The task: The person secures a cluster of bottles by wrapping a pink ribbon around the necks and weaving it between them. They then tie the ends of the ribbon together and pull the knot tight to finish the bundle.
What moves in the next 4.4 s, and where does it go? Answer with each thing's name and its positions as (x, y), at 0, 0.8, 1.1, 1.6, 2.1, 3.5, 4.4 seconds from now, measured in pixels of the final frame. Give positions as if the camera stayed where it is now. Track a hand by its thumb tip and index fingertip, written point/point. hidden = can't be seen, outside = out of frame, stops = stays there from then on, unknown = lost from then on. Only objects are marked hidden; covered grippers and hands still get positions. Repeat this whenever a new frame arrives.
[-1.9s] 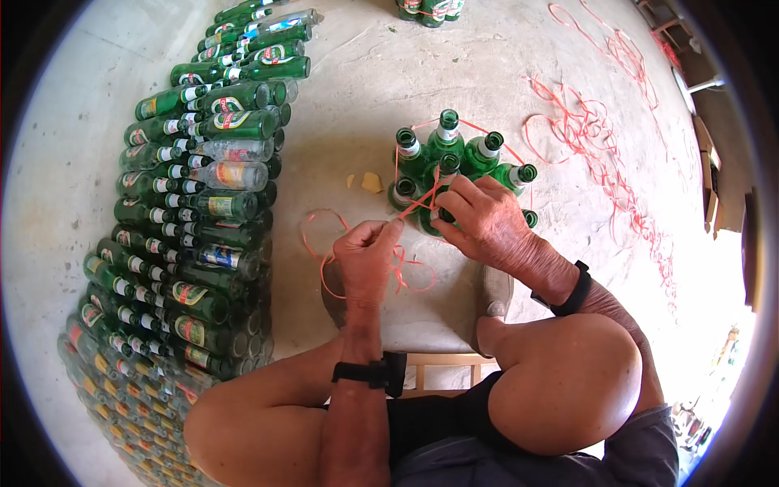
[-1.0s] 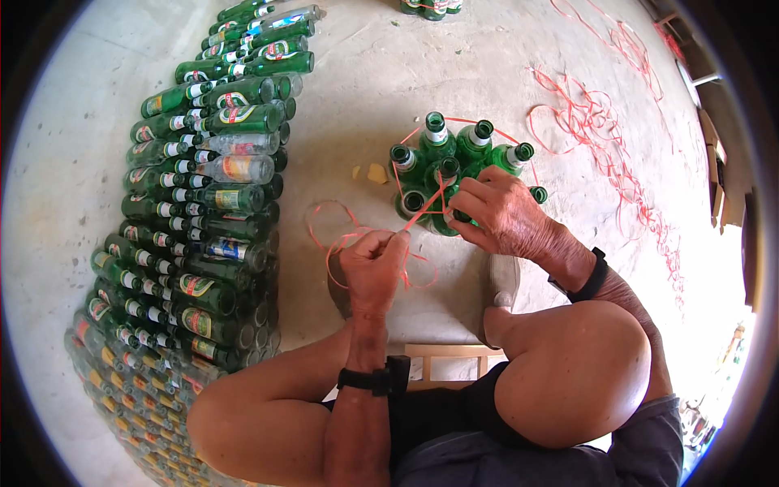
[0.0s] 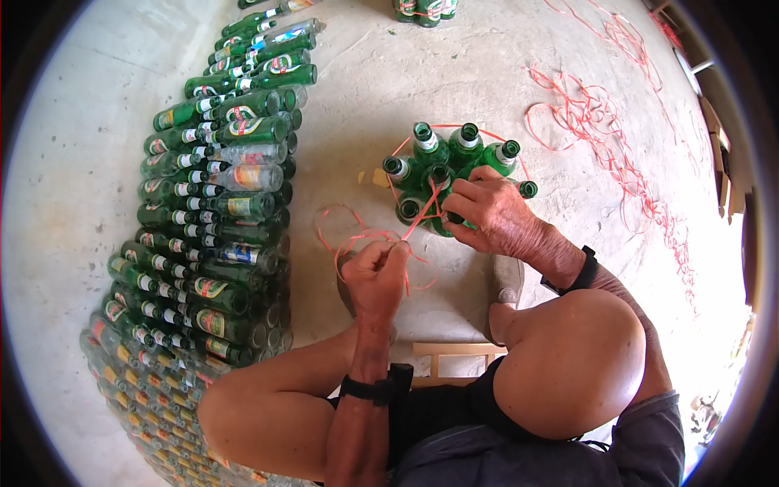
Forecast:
pink ribbon: (411, 228) (416, 204) (411, 199) (406, 197) (404, 198) (391, 207) (394, 192)
left hand: (401, 243)/(401, 256) (409, 180)/(406, 190) (404, 175)/(400, 183) (399, 180)/(391, 188) (393, 186)/(386, 195) (383, 202)/(383, 207) (400, 188)/(400, 191)
right hand: (453, 224)/(454, 210) (455, 223)/(453, 212) (455, 221)/(455, 213) (455, 223)/(454, 213) (457, 222)/(449, 210) (455, 219)/(427, 203) (416, 193)/(401, 191)

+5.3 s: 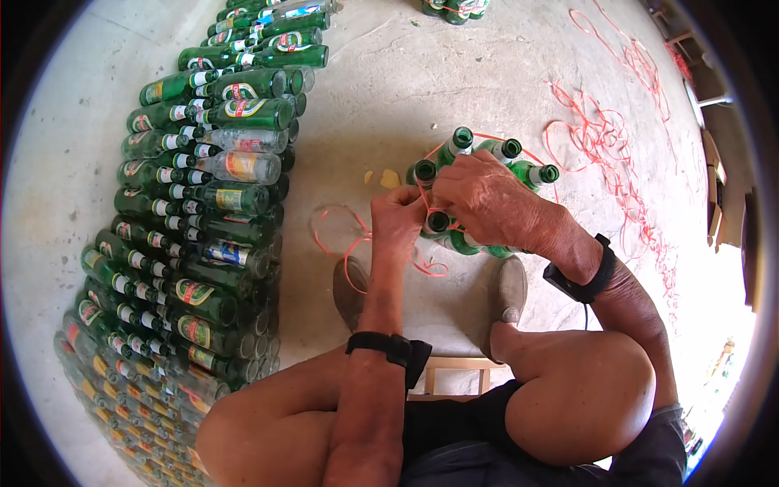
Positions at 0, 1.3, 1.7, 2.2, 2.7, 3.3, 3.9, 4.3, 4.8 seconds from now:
pink ribbon: (426, 205) (437, 203) (448, 199) (450, 199) (450, 200) (448, 197) (447, 196) (432, 207) (424, 211)
left hand: (438, 188)/(433, 200) (426, 197)/(431, 204) (444, 195)/(440, 203) (444, 194)/(440, 203) (441, 193)/(439, 205) (444, 190)/(438, 207) (442, 189)/(434, 209) (421, 205)/(422, 207) (413, 208)/(415, 206)
right hand: (450, 208)/(449, 208) (475, 187)/(484, 193) (479, 180)/(489, 180) (498, 188)/(494, 187) (494, 188)/(492, 185) (487, 170)/(484, 174) (492, 165)/(486, 165) (494, 177)/(481, 175) (492, 209)/(491, 196)

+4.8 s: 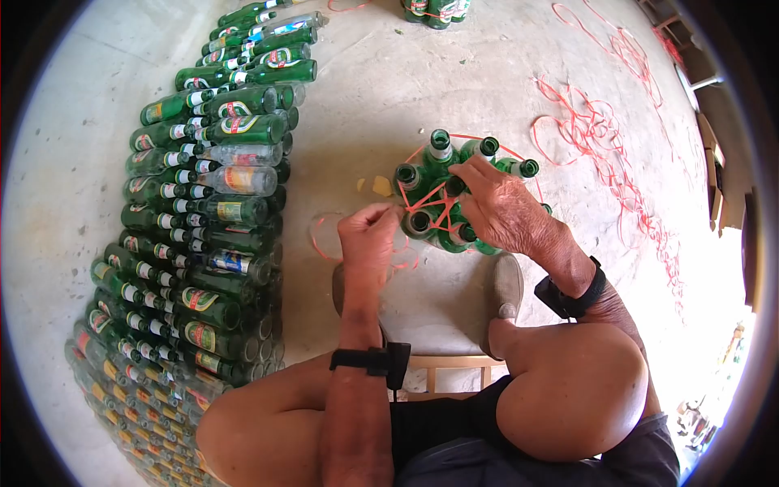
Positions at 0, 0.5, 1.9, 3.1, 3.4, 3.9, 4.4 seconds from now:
cluster of upright green bottles: (461, 195) (462, 194) (471, 201) (481, 205) (484, 205) (493, 208) (498, 209)
pink ribbon: (408, 212) (405, 206) (419, 241) (444, 258) (452, 265) (477, 278) (485, 280)
left hand: (398, 210)/(400, 208) (393, 198)/(395, 194) (413, 243)/(413, 241) (439, 259)/(438, 257) (447, 271)/(446, 272) (475, 286)/(471, 286) (481, 289)/(480, 287)
right hand: (470, 205)/(469, 193) (464, 213)/(461, 170) (500, 248)/(520, 234) (519, 243)/(526, 231) (523, 241)/(530, 224) (538, 242)/(539, 230) (532, 241)/(533, 234)

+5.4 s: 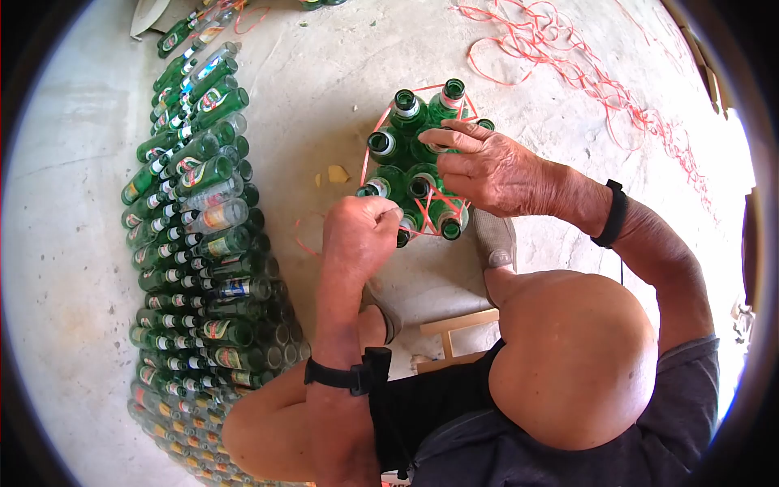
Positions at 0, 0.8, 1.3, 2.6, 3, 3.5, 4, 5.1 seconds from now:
pink ribbon: (407, 226) (398, 221) (393, 221) (388, 226) (389, 215) (386, 216) (383, 218) (394, 213)
left hand: (395, 212)/(395, 212) (391, 219)/(389, 219) (383, 218)/(380, 219) (382, 227)/(384, 225) (391, 216)/(392, 211) (394, 201)/(399, 212) (396, 203)/(396, 216) (382, 216)/(391, 215)
right hand: (467, 190)/(454, 177) (473, 195)/(461, 184) (469, 194)/(461, 180) (466, 204)/(455, 188) (415, 207)/(399, 202) (396, 224)/(392, 214) (397, 216)/(396, 213) (404, 191)/(427, 189)

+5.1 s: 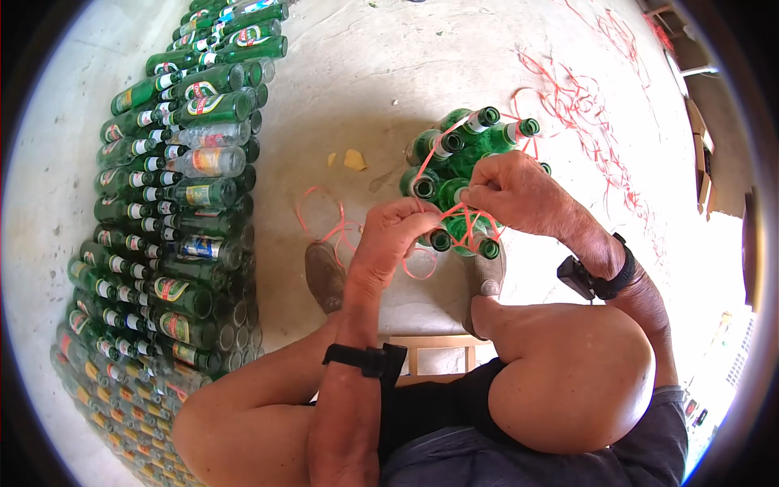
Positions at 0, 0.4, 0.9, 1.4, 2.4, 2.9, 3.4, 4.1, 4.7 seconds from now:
pink ribbon: (446, 215) (452, 212) (455, 211) (455, 212) (452, 211) (447, 212) (433, 222) (428, 214) (423, 222)
left hand: (429, 215)/(438, 217) (443, 215)/(441, 222) (442, 216)/(444, 215) (443, 216)/(445, 215) (443, 210)/(441, 222) (439, 212)/(431, 226) (422, 220)/(419, 229) (411, 213)/(412, 219) (401, 214)/(390, 234)
right hand: (471, 198)/(487, 203) (479, 198)/(486, 197) (490, 205)/(489, 205) (493, 206)/(492, 205) (494, 187)/(492, 188) (492, 204)/(488, 196) (494, 209)/(485, 194) (478, 220)/(490, 217) (480, 222)/(483, 210)

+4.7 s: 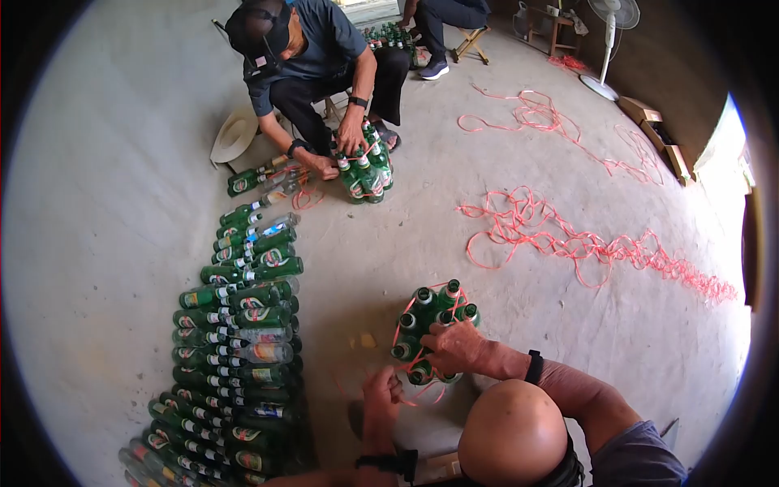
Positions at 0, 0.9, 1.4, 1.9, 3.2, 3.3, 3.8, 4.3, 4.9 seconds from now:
left hand: (390, 368)/(386, 381) (383, 363)/(386, 371) (383, 359)/(382, 368) (382, 359)/(382, 368) (385, 350)/(388, 363) stops
right hand: (435, 358)/(436, 350) (432, 358)/(434, 347) (434, 358)/(432, 347) (435, 357)/(435, 347) (434, 355)/(435, 341) (432, 357)/(437, 343) (469, 350)/(470, 341) (448, 354)/(452, 332) (456, 341)/(459, 330)

